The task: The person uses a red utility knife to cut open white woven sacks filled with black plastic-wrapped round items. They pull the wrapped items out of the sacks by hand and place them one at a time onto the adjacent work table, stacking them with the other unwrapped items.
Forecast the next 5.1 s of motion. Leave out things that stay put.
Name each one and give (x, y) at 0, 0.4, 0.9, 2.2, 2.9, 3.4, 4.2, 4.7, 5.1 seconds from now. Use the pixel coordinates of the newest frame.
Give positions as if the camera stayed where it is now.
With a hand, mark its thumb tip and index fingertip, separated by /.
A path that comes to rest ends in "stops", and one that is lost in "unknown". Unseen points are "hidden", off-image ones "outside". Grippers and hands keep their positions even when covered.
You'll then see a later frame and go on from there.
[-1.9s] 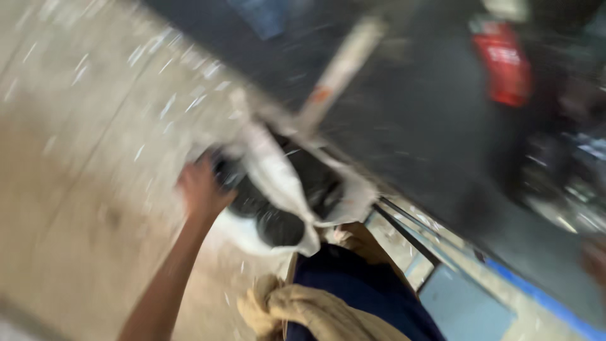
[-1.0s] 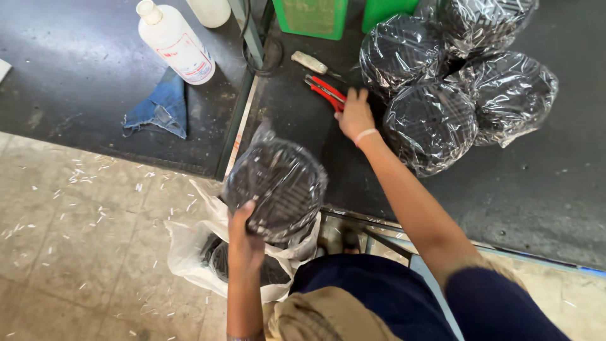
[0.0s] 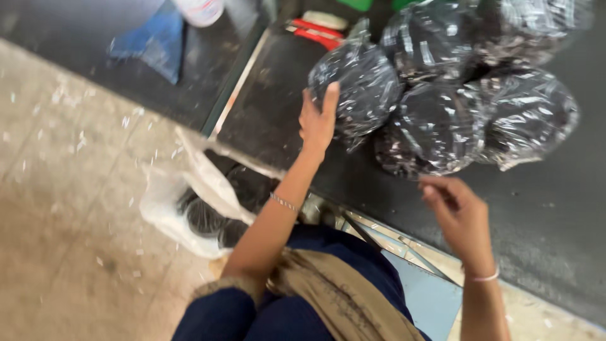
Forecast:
plastic-wrapped black round item: (355, 87) (340, 114) stops
plastic-wrapped black round item: hidden (208, 216) (208, 216) (213, 218) (198, 237) (291, 204) (447, 21) (365, 67) (364, 66)
left hand: (335, 89)/(310, 86) (260, 179)/(256, 176) (254, 228)/(230, 236) (219, 220)/(220, 218) (192, 261)/(193, 248) (265, 213)/(276, 191) outside (338, 50)/(328, 24) (238, 121)/(226, 118)
right hand: (423, 185)/(421, 175) (325, 227)/(319, 217) (345, 252)/(341, 239) (346, 266)/(346, 251) (309, 258)/(306, 244) (330, 232)/(358, 177) outside (400, 74)/(414, 55) unknown

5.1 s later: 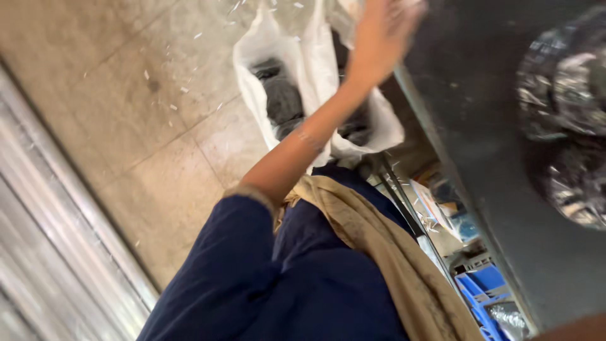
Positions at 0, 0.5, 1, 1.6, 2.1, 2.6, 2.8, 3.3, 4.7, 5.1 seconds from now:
plastic-wrapped black round item: hidden (303, 142) (300, 139) (354, 175) (389, 221) outside outside outside stops
plastic-wrapped black round item: (282, 99) (282, 99) (282, 99) (285, 102) (276, 102) (267, 79) (358, 97) outside hidden hidden
plastic-wrapped black round item: hidden hidden hidden hidden hidden hidden hidden hidden (293, 148) (289, 132)
left hand: (415, 14)/outside (307, 129)/(292, 121) (301, 151)/(289, 137) (290, 105)/(288, 111) (279, 88)/(259, 98) (255, 76)/(247, 66) (322, 73)/(318, 56) outside (298, 149)/(280, 149) (296, 150)/(285, 137)

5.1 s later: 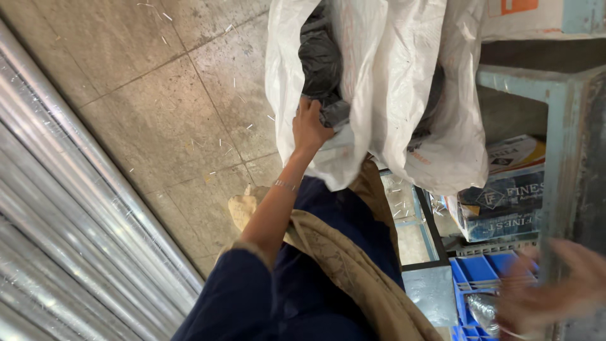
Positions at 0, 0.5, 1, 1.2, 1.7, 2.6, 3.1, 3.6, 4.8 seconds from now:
plastic-wrapped black round item: (329, 112) (373, 203) (417, 253) (445, 283) hidden outside outside stops
plastic-wrapped black round item: (319, 63) (321, 57) (304, 53) (304, 63) (353, 90) (508, 267) (519, 260) (547, 187) outside
left hand: (330, 129)/(320, 109) (332, 64)/(322, 69) (320, 61)/(302, 64) (314, 70)/(274, 55) (353, 79)/(356, 54) (549, 304)/(543, 270) (552, 290)/(555, 249) outside outside
right hand: (515, 249)/(536, 245) (378, 211)/(401, 178) (379, 264)/(403, 241) (376, 260)/(401, 236) outside outside outside outside outside

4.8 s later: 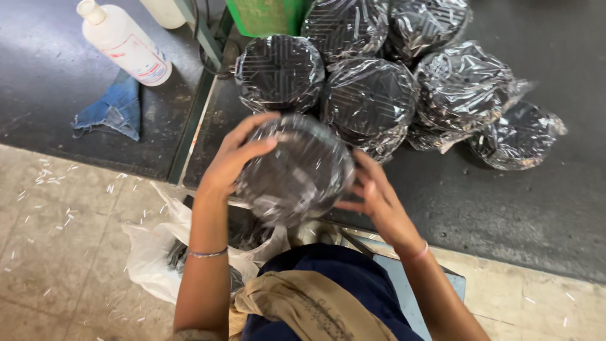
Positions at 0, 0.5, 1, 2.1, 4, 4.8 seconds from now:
plastic-wrapped black round item: (464, 85) (464, 85) (464, 85) (410, 3) hidden hidden
plastic-wrapped black round item: (295, 170) outside outside stops
plastic-wrapped black round item: hidden hidden hidden hidden (235, 285) (310, 304)
plastic-wrapped black round item: hidden hidden hidden hidden (182, 256) (194, 254)
left hand: (272, 142)/(276, 118) (270, 58)/(227, 49) (262, 77)/(225, 61) (233, 148)/(197, 128) (245, 292)/(228, 284) (198, 257)/(179, 264)
right hand: (363, 182)/(359, 154) outside unknown

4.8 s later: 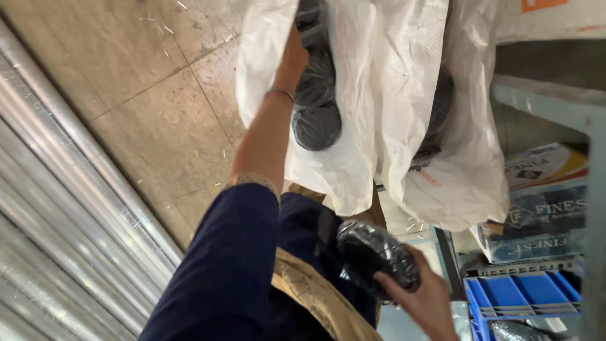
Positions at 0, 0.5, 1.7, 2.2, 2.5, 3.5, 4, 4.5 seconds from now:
plastic-wrapped black round item: (377, 258) (343, 262) outside outside outside hidden hidden hidden
plastic-wrapped black round item: (311, 27) hidden (514, 188) hidden outside outside outside outside
right hand: (379, 275)/(403, 245) (345, 278)/(364, 254) outside outside unknown

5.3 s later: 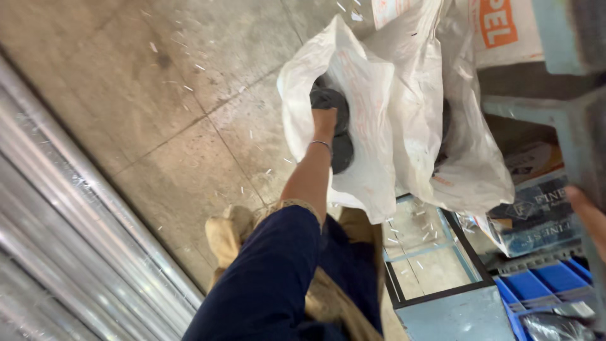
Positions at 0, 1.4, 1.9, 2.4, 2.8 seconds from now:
plastic-wrapped black round item: (329, 109) (325, 127) (326, 128) (322, 108) (311, 130)
left hand: (341, 104)/(323, 95) (322, 126)/(320, 91) (337, 134)/(330, 106) (330, 131)/(325, 104) (289, 142)/(293, 102)

